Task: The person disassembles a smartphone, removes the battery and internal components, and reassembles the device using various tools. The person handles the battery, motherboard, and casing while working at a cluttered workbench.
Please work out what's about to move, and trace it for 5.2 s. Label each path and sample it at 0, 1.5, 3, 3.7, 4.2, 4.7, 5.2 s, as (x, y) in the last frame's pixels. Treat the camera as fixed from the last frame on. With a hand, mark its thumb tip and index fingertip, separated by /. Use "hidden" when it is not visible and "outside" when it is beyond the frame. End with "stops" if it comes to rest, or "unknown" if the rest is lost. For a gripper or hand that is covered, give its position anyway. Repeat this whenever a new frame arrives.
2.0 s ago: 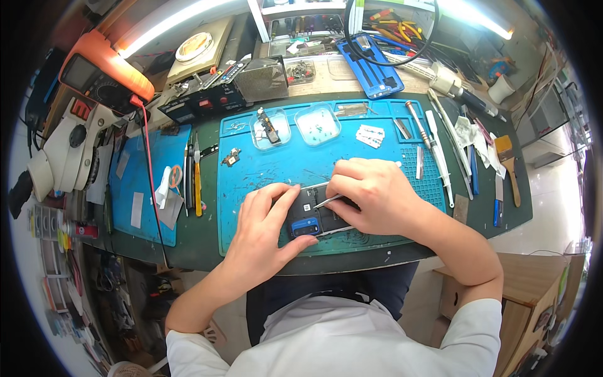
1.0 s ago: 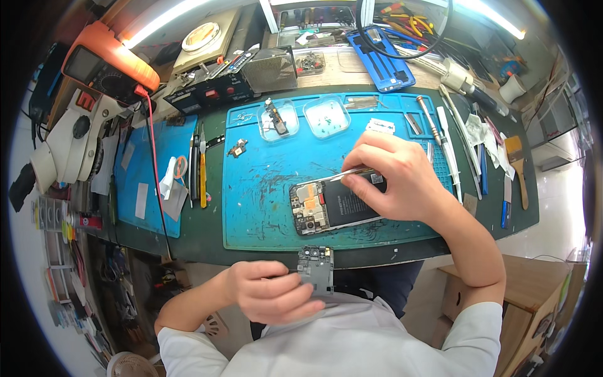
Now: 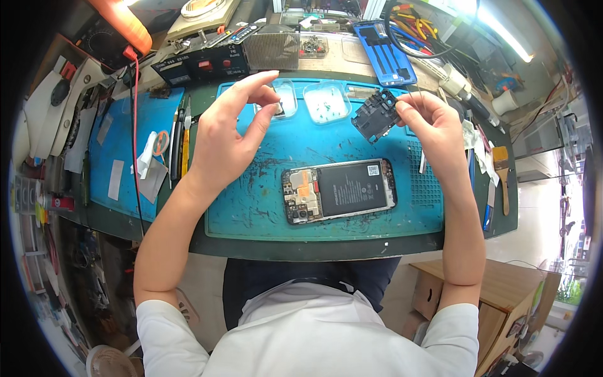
black motherboard cover plate: (377, 116) (393, 99) (382, 104) stops
opened smartphone chassis: (339, 190) (339, 190) (320, 151) (324, 154) (324, 155) (327, 157) (328, 157)
black phone battery: (351, 188) (351, 188) (329, 171) (332, 176) stops
metal tweezers: (415, 98) hidden (388, 140) (372, 155) (370, 157) (374, 152) (377, 149)
left hand: (272, 108)/(279, 73) (302, 224)/(319, 133) (315, 165)/(320, 142) (318, 173)/(324, 146) (319, 178)/(326, 148) (322, 183)/(327, 154) (323, 186)/(328, 152)
right hand: (398, 105)/(394, 104) (417, 92)/(414, 85) (362, 138)/(362, 122) (352, 145)/(353, 135) (351, 146)/(348, 133) (357, 153)/(354, 135) (357, 151)/(356, 136)

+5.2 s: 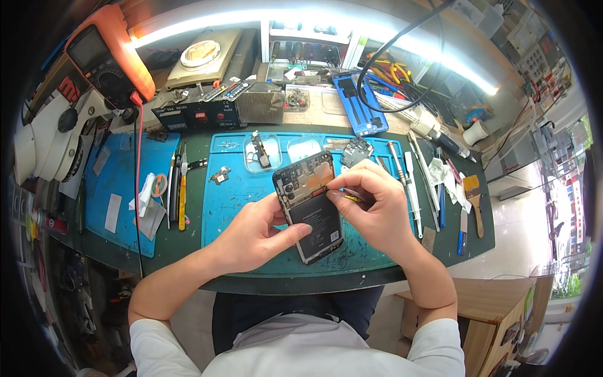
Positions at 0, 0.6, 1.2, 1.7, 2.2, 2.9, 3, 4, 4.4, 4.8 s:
opened smartphone chassis: (309, 205) (310, 206) (308, 204) (311, 201) (300, 194) (294, 196) (295, 196) (250, 240) (277, 205) (282, 195)
black phone battery: (316, 222) (316, 224) (314, 224) (315, 222) (305, 209) (301, 211) (303, 211) (264, 237) (279, 196) (283, 188)
metal tweezers: (351, 196) (352, 195) (330, 222) (323, 230) (414, 151) (423, 198) stops
long flat metal spudger: hidden hidden hidden hidden (414, 189) (414, 189) (414, 189) (414, 189) (417, 188) (425, 173)
left hand: (306, 229)/(309, 200) (306, 233)/(310, 200) (305, 227)/(308, 192) (317, 246)/(309, 173) (297, 203)/(305, 162) (275, 199)/(284, 177) (269, 192)/(282, 177) (252, 228)/(251, 220) (269, 195)/(279, 166) (274, 200)/(279, 169)
right hand: (334, 198)/(333, 185) (335, 199)/(335, 189) (318, 216)/(316, 198) (325, 226)/(314, 204) (411, 163)/(412, 151) (453, 194)/(456, 194) (456, 194)/(459, 195) (430, 181)/(429, 179) (418, 170)/(422, 168) (419, 177)/(426, 171)

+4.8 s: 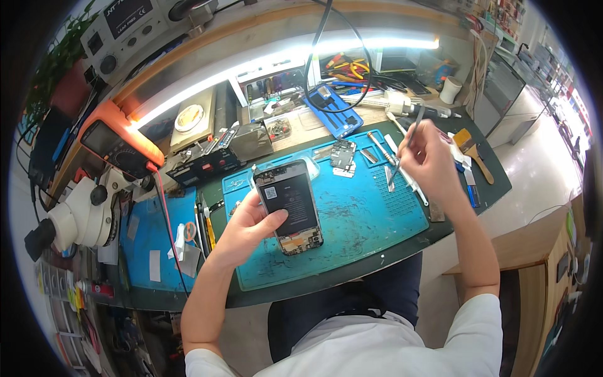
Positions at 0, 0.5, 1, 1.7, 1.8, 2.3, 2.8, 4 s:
opened smartphone chassis: (289, 207) (283, 201) (287, 213) (293, 219) (293, 218) (294, 218) (296, 219) (284, 215)
black phone battery: (288, 202) (279, 192) (286, 208) (292, 214) (293, 213) (295, 214) (296, 214) (284, 213)
long flat metal spudger: (407, 146) (405, 137) (360, 171) (335, 169) (350, 143) (353, 133) (354, 124) (289, 151)
left hand: (283, 213)/(281, 188) (271, 197)/(272, 180) (283, 213)/(283, 185) (290, 217)/(288, 188) (291, 218)/(289, 188) (292, 221)/(290, 190) (292, 223)/(290, 192) (283, 216)/(261, 173)
right hand: (402, 151)/(408, 143) (381, 145)/(372, 145) (327, 183)/(323, 176) (320, 178)/(320, 173) (326, 174)/(322, 172) (331, 168)/(324, 169) (333, 162)/(327, 166) (316, 190)/(315, 186)

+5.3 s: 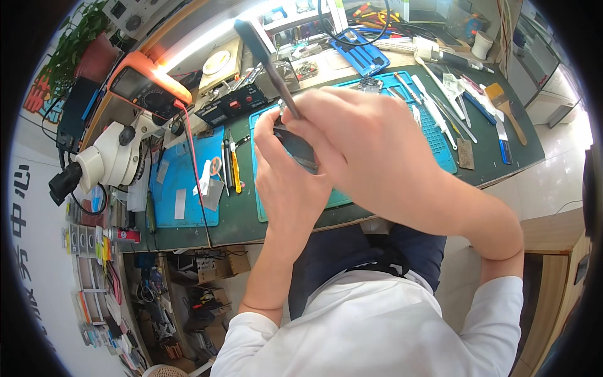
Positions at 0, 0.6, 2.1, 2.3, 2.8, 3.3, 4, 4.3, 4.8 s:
opened smartphone chassis: (297, 146) (302, 139) (279, 114) (282, 110) (272, 123) (265, 125) (261, 134) stops
black phone battery: (297, 148) (296, 145) (262, 125) (264, 117) (254, 123) (250, 125) (243, 135) stops
long flat metal spudger: (275, 77) (375, 187) (350, 154) (341, 153) (345, 156) (326, 159) (341, 138) (325, 170) (326, 147)
left hand: (325, 147)/(276, 112) (318, 149)/(271, 111) (302, 140)/(242, 100) (296, 132)/(243, 93) (270, 125)/(228, 105) (268, 126)/(225, 109) (255, 137)/(228, 103) (257, 134)/(230, 102) (251, 135)/(231, 103)
right hand: (307, 124)/(306, 120) (340, 170)/(338, 156) (306, 143)/(301, 131) (309, 136)/(308, 124) (306, 147)/(300, 138) (304, 152)/(296, 142) (297, 146)/(290, 140) (294, 153)/(289, 144) (294, 150)/(283, 142)

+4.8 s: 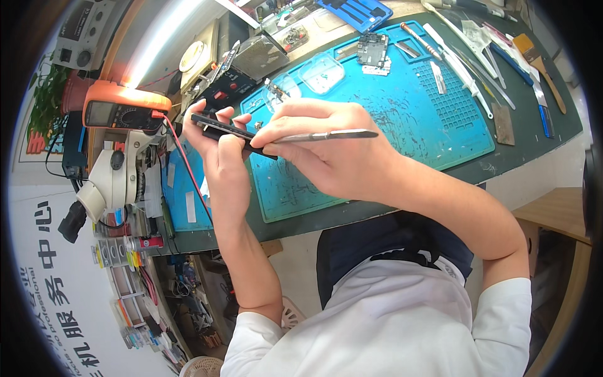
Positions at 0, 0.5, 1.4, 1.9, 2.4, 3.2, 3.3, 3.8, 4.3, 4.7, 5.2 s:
opened smartphone chassis: (234, 135) (234, 125) (260, 129) (290, 99) (375, 138) (376, 150) stops
black phone battery: (220, 133) (229, 128) (250, 128) (258, 130) (276, 142) (309, 140) (309, 141) (319, 177) (318, 172) (319, 170) (309, 133)
long flat metal spudger: (316, 137) (316, 172) (357, 108) (347, 98) (342, 92) (320, 100) (320, 102) (325, 110) (337, 106) (342, 106) (337, 113)
left hand: (230, 135)/(203, 102) (244, 131)/(208, 97) (250, 133)/(217, 93) (246, 124)/(251, 95) (277, 154)/(277, 113) (290, 142)/(295, 126) (287, 139)/(295, 131) (298, 143)/(308, 135) (289, 150)/(299, 146) (292, 156)/(299, 151) (283, 148)/(297, 128)
right hand: (275, 148)/(258, 142) (280, 157)/(269, 148) (298, 119)/(286, 114) (303, 71)/(303, 63) (346, 109)/(350, 100) (317, 128)/(310, 108) (317, 131)/(312, 113) (327, 133)/(324, 130) (336, 137)/(335, 139) (337, 136)/(338, 137) (326, 146)/(320, 137)

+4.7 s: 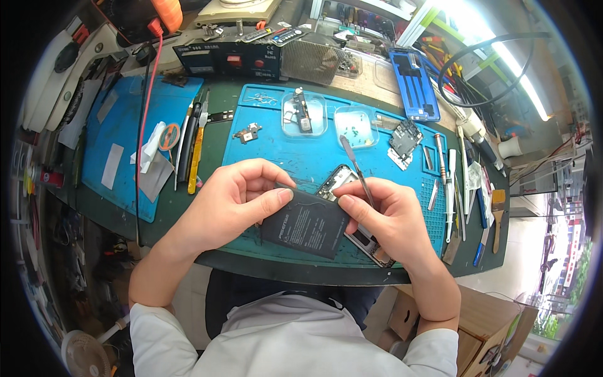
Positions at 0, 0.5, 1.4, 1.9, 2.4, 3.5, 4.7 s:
black phone battery: (305, 222) (323, 186) (312, 189) (314, 189) (314, 191) (312, 191) (323, 195)
long flat metal spudger: (360, 175) (364, 188) (371, 171) (368, 170) (368, 171) (367, 169) (377, 158)
left hand: (287, 196)/(291, 189) (292, 189)/(304, 165) stops
right hand: (341, 201)/(334, 196) (337, 214)/(325, 192) (356, 196)/(341, 178) (356, 195)/(341, 178) (355, 195)/(340, 179) (354, 194)/(342, 177) (362, 176)/(350, 164)

